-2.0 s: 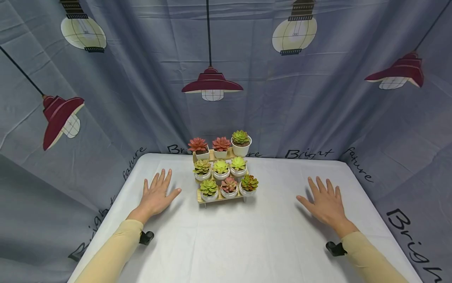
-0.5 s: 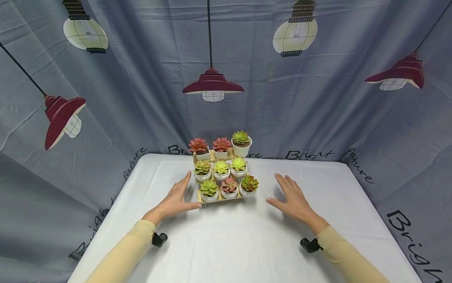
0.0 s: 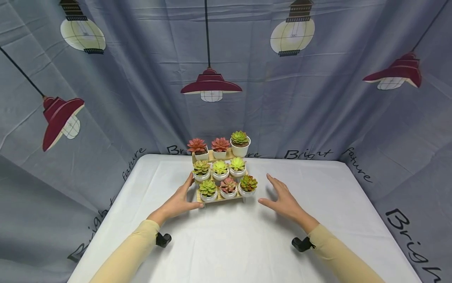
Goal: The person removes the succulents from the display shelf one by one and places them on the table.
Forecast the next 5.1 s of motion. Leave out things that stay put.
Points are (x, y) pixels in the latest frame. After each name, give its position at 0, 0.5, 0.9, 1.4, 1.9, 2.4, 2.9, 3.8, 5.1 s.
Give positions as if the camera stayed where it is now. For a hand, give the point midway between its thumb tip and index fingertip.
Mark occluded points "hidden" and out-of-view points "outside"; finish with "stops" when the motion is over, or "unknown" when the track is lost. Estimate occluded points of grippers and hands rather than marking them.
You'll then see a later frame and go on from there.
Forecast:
red-tipped green succulent in white pot: (248, 186) (248, 186) (248, 186) (248, 186) (248, 185) (248, 186) (247, 185) (248, 185) (271, 180)
right hand: (267, 187) (261, 186) (256, 187) (253, 188) (252, 189) (252, 189) (252, 188) (252, 188) (276, 182)

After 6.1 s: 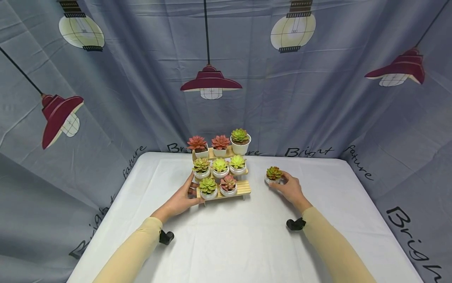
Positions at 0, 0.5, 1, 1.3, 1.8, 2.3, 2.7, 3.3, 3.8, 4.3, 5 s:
right hand: (280, 178) (281, 179) (282, 179) (286, 180) (301, 176) (294, 173) (283, 173) (271, 176) (259, 180) (249, 184) (243, 187)

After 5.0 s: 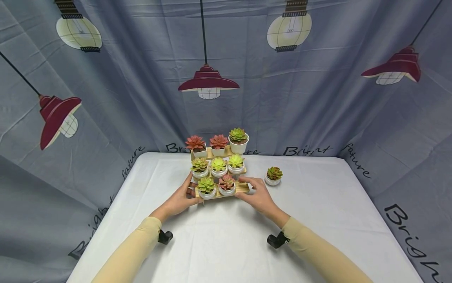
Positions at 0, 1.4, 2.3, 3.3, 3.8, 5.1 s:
pink succulent in round white pot: (227, 185) (227, 185) (227, 185) (233, 188) (247, 189) (289, 176)
right hand: (241, 186) (235, 187) (232, 188) (237, 191) (252, 192) (295, 178)

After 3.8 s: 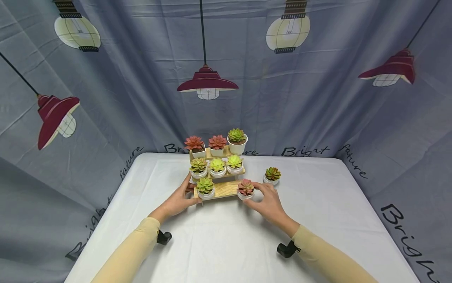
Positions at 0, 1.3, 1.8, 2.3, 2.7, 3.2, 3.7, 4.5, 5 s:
pink succulent in round white pot: (246, 189) (287, 176) (297, 174) (295, 175) (295, 175) (296, 177) stops
right hand: (251, 192) (293, 178) (302, 176) (301, 176) (301, 176) (303, 179) (304, 181) stops

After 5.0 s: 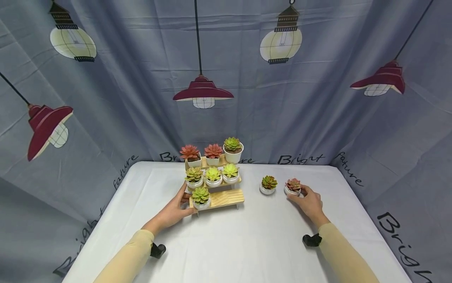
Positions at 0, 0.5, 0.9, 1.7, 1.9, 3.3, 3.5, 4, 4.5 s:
right hand: (299, 191) (309, 185) (315, 175) (265, 182) (256, 184) (215, 202) (213, 201) (210, 201) (208, 200)

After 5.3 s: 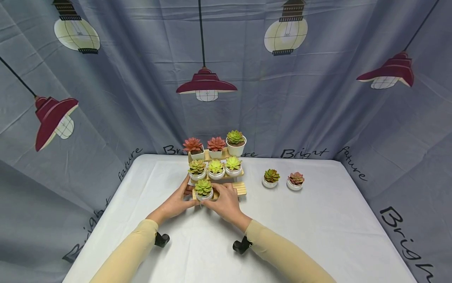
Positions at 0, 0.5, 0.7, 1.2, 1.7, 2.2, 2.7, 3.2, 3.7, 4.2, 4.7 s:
light green succulent in round white pot: (204, 189) (204, 194) (206, 197) (212, 200) (232, 197) (259, 186) (284, 175) (310, 170) (321, 172) (320, 177) (319, 180)
right hand: (209, 193) (209, 198) (211, 200) (218, 204) (238, 200) (265, 189) (291, 178) (316, 173) (327, 175) (327, 181) (328, 185)

